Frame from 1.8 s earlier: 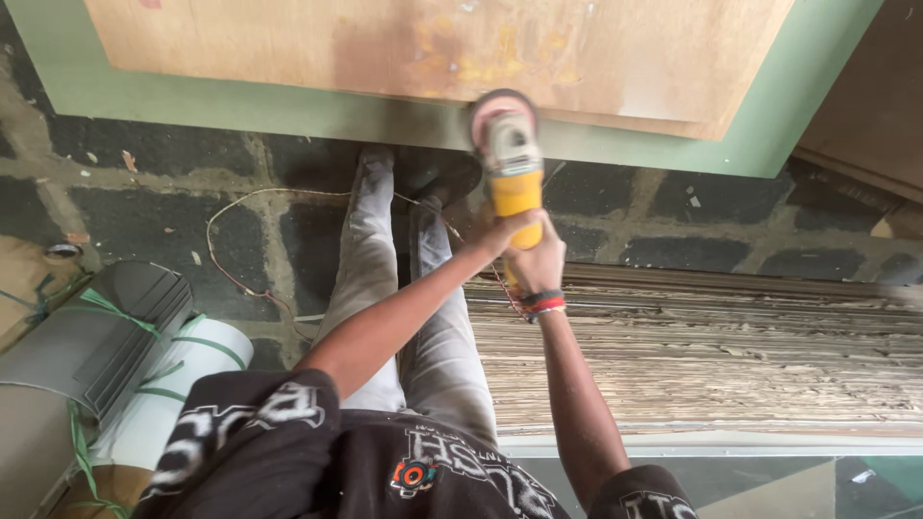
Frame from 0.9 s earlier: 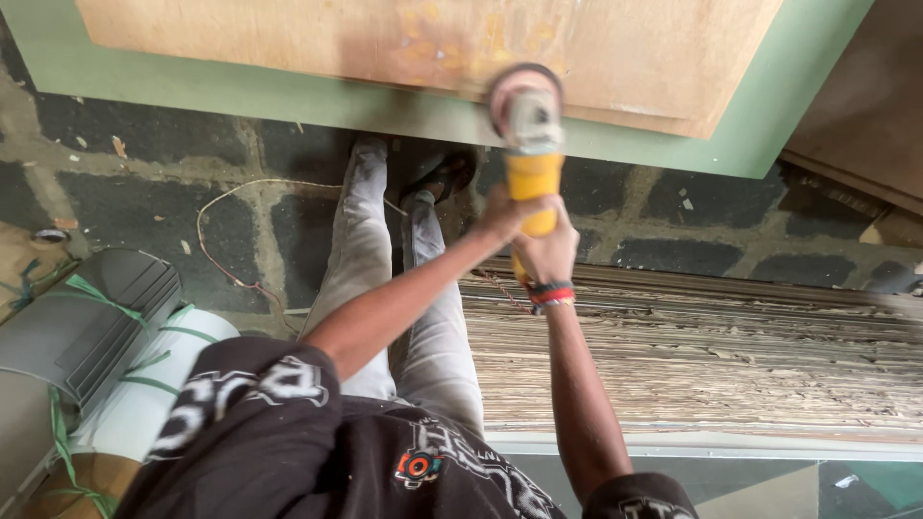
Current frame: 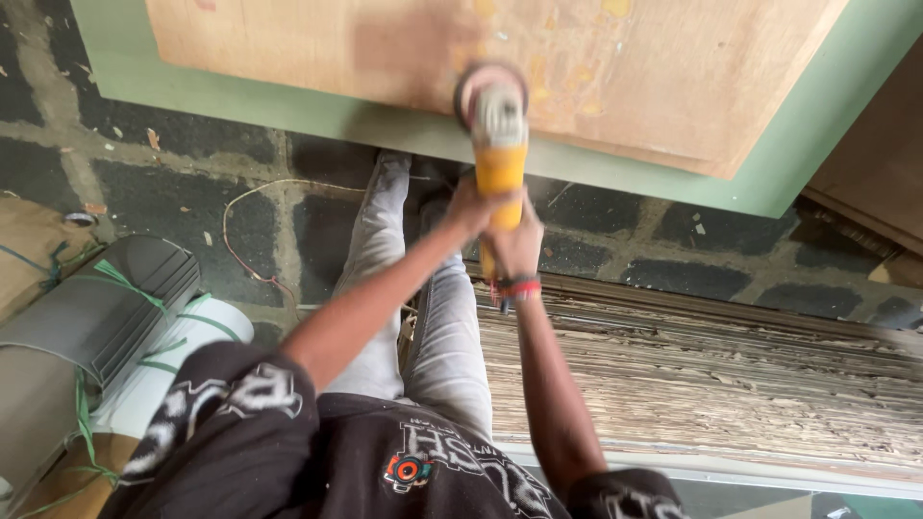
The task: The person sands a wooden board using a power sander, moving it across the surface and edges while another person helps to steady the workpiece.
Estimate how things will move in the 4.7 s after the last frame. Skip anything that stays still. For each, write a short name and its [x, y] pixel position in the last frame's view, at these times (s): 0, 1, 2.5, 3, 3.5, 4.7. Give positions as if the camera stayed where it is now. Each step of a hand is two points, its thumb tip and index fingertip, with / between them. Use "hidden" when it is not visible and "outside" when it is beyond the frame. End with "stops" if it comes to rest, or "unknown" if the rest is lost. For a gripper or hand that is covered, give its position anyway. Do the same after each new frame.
yellow power sander: [499, 153] [579, 65] [566, 46] [558, 66] [569, 65] [586, 52]
left hand: [516, 196]/[513, 185] [589, 121]/[584, 115] [587, 79]/[584, 70] [583, 80]/[578, 70] [591, 82]/[583, 68] [595, 103]/[582, 103]
right hand: [484, 214]/[504, 189] [543, 147]/[561, 134] [542, 125]/[559, 107] [535, 120]/[554, 95] [539, 120]/[560, 100] [554, 127]/[568, 117]

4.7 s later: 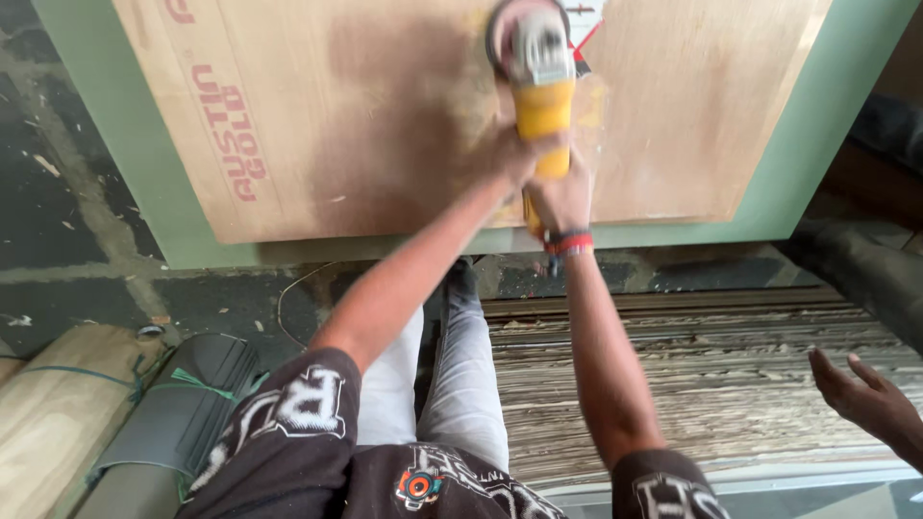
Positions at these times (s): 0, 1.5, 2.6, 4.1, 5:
yellow power sander: [542, 98] [562, 112] [570, 69] [547, 172] [566, 117]
left hand: [561, 139]/[552, 139] [582, 146]/[576, 134] [581, 127]/[575, 122] [568, 190]/[564, 178] [588, 151]/[581, 144]
right hand: [526, 171]/[538, 158] [539, 171]/[555, 156] [539, 154]/[551, 139] [522, 218]/[544, 198] [543, 179]/[564, 165]

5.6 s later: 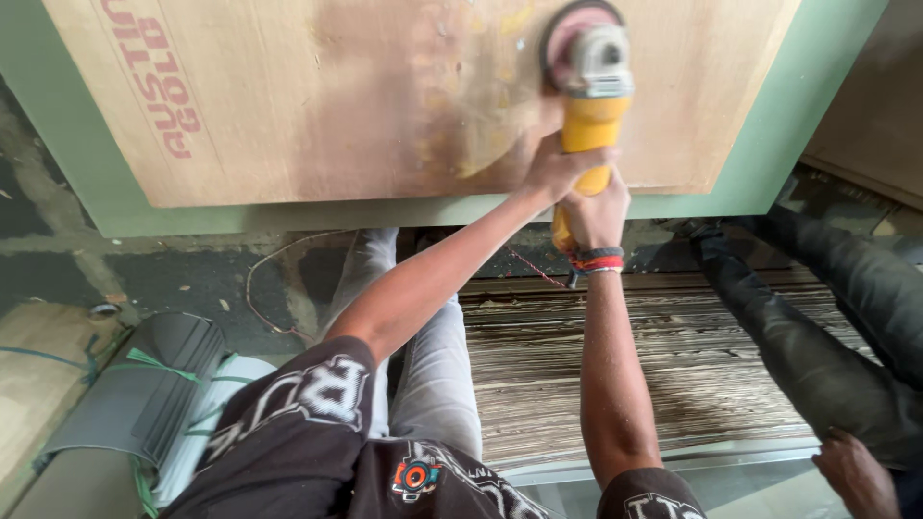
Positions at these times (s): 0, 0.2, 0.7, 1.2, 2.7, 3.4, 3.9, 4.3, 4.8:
yellow power sander: [593, 114] [563, 128] [526, 102] [535, 38] [596, 53] [564, 13] [560, 27] [561, 20] [576, 63]
left hand: [607, 150]/[599, 139] [596, 164]/[591, 153] [561, 144]/[555, 135] [561, 81]/[557, 73] [612, 79]/[605, 72] [601, 78]/[595, 78] [595, 77]/[589, 74] [606, 86]/[598, 82] [592, 88]/[586, 84]
right hand: [560, 171]/[577, 159] [549, 195]/[568, 177] [518, 172]/[533, 143] [518, 119]/[535, 101] [555, 123]/[569, 107] [542, 124]/[558, 109] [542, 127]/[558, 108] [547, 128]/[564, 110] [537, 127]/[559, 108]

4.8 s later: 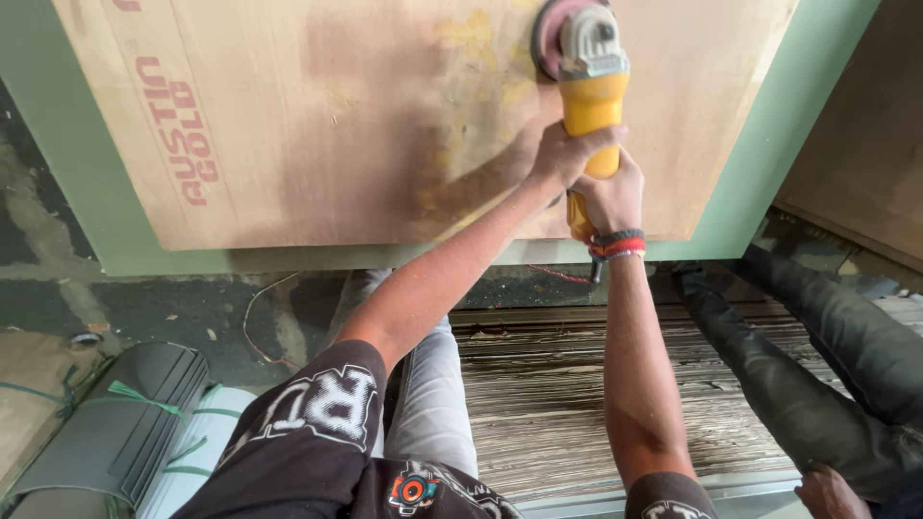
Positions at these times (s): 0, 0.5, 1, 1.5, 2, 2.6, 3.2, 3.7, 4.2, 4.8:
yellow power sander: [593, 94] [613, 108] [602, 54] [584, 29] [580, 48] [596, 148] [552, 144] [560, 383] outside [471, 515]
left hand: [607, 115]/[599, 113] [632, 122]/[617, 115] [630, 100]/[615, 99] [618, 70]/[606, 75] [614, 82]/[596, 84] [610, 184]/[599, 176] [573, 175]/[561, 169] [572, 430]/[574, 406] outside outside
right hand: [559, 149]/[577, 133] [581, 159]/[595, 142] [581, 138]/[589, 122] [571, 119]/[579, 99] [562, 126]/[571, 112] [567, 215]/[577, 201] [537, 218]/[547, 200] [521, 420]/[536, 390] outside outside

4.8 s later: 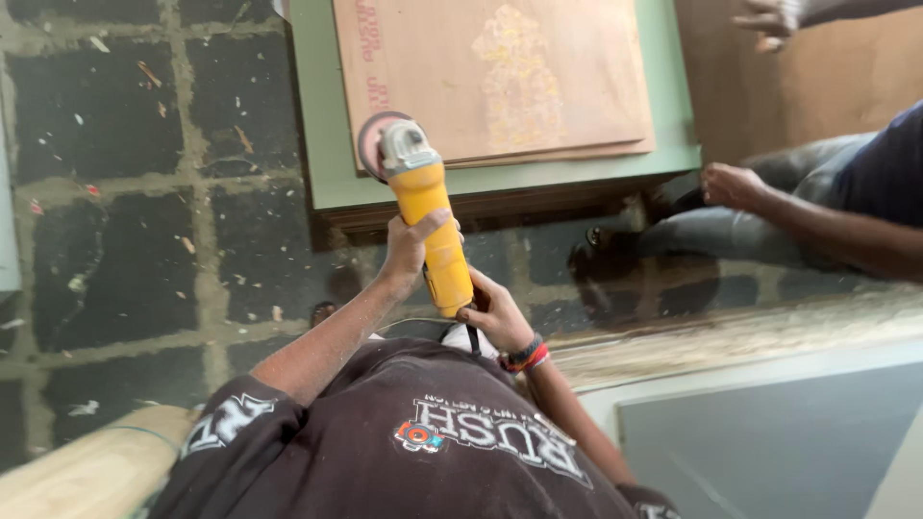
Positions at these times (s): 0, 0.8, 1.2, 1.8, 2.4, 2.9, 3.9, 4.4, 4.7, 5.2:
yellow power sander: [423, 199] [396, 199] [404, 199] [415, 208] [523, 193] [544, 145] [542, 124] stops
left hand: [447, 209]/[450, 211] [418, 210]/[418, 211] [427, 214]/[428, 215] [440, 224]/[440, 223] [531, 211]/[530, 208] [558, 159]/[552, 159] [560, 139]/[556, 141] stops
right hand: [457, 313]/[452, 264] [435, 317]/[428, 256] [407, 287]/[424, 259] [417, 287]/[446, 243] [498, 230]/[514, 213] [526, 167]/[538, 167] [533, 147]/[544, 144] stops

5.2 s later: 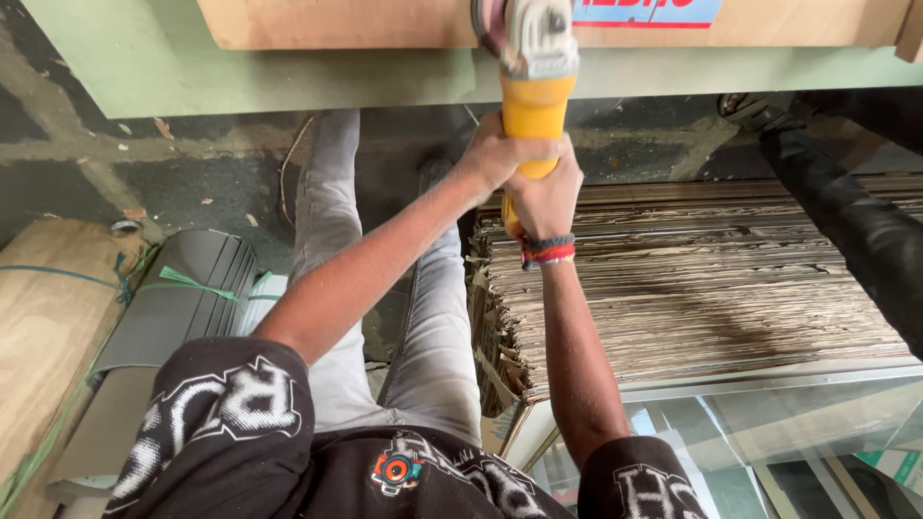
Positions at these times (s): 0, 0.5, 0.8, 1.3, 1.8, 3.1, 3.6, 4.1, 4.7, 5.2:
yellow power sander: [535, 97] [540, 108] [555, 50] [548, 72] [533, 115] [531, 42] [521, 91] [527, 154] [523, 100] [525, 110]
left hand: [546, 172]/[545, 155] [559, 152]/[558, 136] [565, 131]/[563, 118] [562, 135]/[559, 117] [554, 141]/[551, 119] [554, 88]/[552, 71] [541, 128]/[539, 114] [547, 173]/[546, 155] [539, 168]/[538, 156] [547, 144]/[544, 128]
right hand: [503, 177]/[524, 161] [513, 161]/[537, 144] [517, 149]/[539, 135] [517, 151]/[539, 138] [509, 155]/[533, 136] [505, 105]/[528, 88] [499, 151]/[524, 137] [503, 184]/[534, 167] [498, 180]/[531, 157] [502, 162]/[533, 146]

